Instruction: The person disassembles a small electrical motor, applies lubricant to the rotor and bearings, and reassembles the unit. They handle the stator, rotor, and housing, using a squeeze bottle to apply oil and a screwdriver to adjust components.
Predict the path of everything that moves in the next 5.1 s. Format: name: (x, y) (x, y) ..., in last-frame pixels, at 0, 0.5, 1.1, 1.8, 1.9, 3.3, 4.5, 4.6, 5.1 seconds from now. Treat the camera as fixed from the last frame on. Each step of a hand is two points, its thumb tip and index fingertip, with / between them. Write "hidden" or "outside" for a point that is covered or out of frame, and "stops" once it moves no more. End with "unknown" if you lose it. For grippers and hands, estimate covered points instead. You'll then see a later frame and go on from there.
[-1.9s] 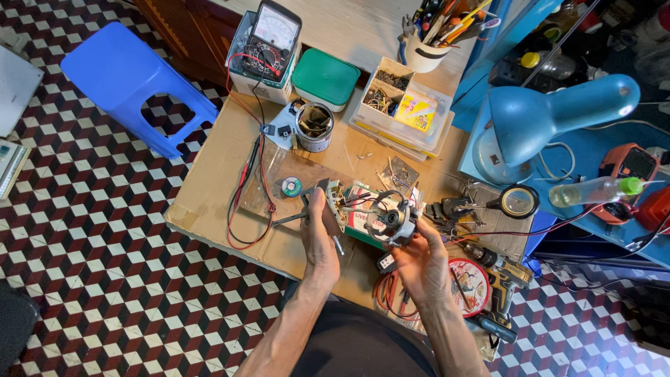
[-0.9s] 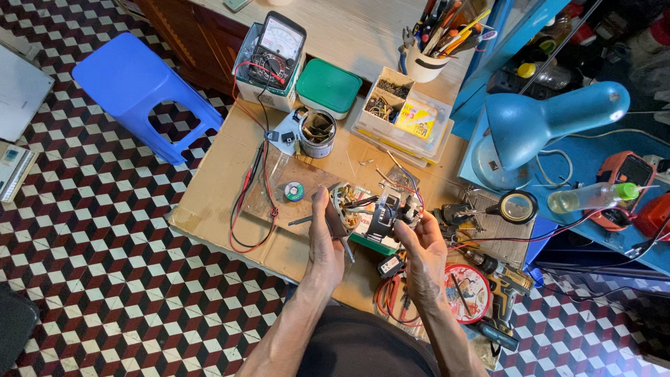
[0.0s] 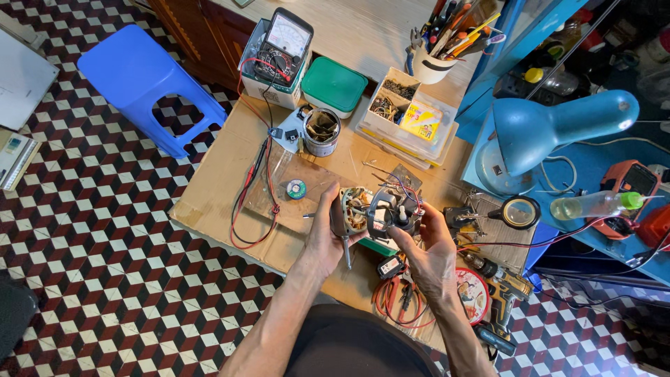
motor stator with rotor shaft: (347, 212) (347, 212) (351, 214) (359, 213) (359, 213) (358, 216) (361, 218) stops
motor end housing with gearbox: (394, 212) (396, 216) (401, 214) (418, 218) (418, 218) (395, 218) (400, 219) stops
left hand: (331, 187)/(354, 194) (336, 188)/(352, 191) (341, 193)/(357, 196) (357, 194)/(355, 197) (359, 195)/(356, 197) (351, 193)/(360, 202) (355, 194)/(367, 201) (354, 195)/(367, 202) (360, 201)/(363, 201)
right hand: (392, 231)/(409, 201) (399, 232)/(414, 204) (406, 226)/(416, 202) (435, 227)/(432, 206) (431, 228)/(431, 204) (399, 237)/(411, 206) (406, 235)/(424, 205) (407, 233)/(421, 203) (413, 230)/(416, 203)

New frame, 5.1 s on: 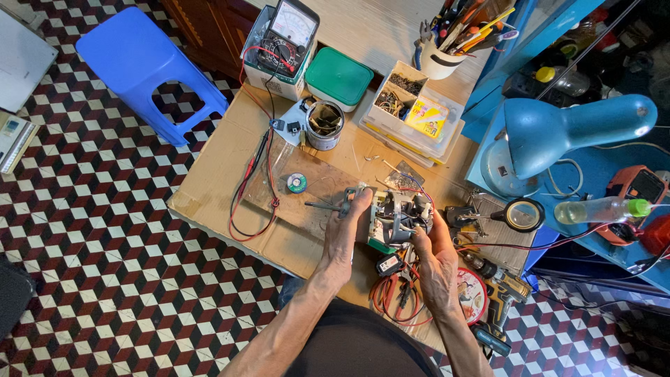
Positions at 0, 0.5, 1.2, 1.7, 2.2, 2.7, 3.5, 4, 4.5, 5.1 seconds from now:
motor stator with rotor shaft: (368, 216) (367, 214) (370, 214) (366, 214) (370, 210) (386, 209) (381, 208) (379, 203) (384, 206) (375, 216)
motor end housing with gearbox: (408, 218) (408, 217) (408, 216) (405, 217) (414, 218) (426, 222) (426, 218) (423, 212) (422, 213) (420, 225)
left hand: (364, 198)/(366, 198) (364, 198)/(360, 194) (364, 200)/(368, 194) (352, 198)/(366, 196) (368, 204)/(364, 188) (393, 210)/(368, 187) (382, 201)/(365, 188) (382, 193)/(370, 189) (384, 188)/(381, 186) (370, 187)/(392, 196)
right hand: (417, 229)/(421, 202) (417, 231)/(425, 202) (416, 232)/(431, 200) (413, 235)/(428, 204) (422, 233)/(423, 215) (437, 247)/(425, 209) (409, 244)/(429, 207) (407, 238)/(426, 200) (404, 242)/(427, 205) (407, 262)/(432, 196)

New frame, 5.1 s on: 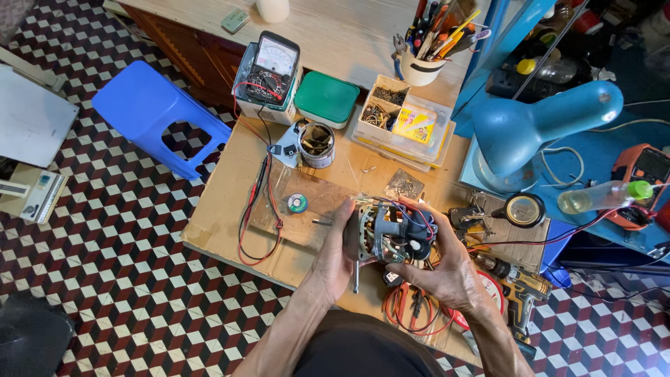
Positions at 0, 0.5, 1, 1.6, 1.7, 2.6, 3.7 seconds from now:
motor stator with rotor shaft: (357, 230) (357, 233) (359, 229) (373, 229) (373, 228) (383, 227) (376, 232)
motor end housing with gearbox: (401, 234) (398, 230) (400, 229) (413, 230) (411, 230) (424, 226) (412, 231)
left hand: (345, 204)/(375, 207) (342, 206)/(373, 211) (346, 201)/(376, 214) (359, 203)/(375, 206) (357, 203)/(376, 204) (375, 210)/(385, 215) (367, 214)/(374, 208)
right hand: (392, 272)/(410, 204) (388, 263)/(413, 203) (388, 266)/(412, 203) (396, 258)/(421, 204) (398, 264)/(421, 206) (419, 247)/(426, 213) (397, 252)/(414, 214)

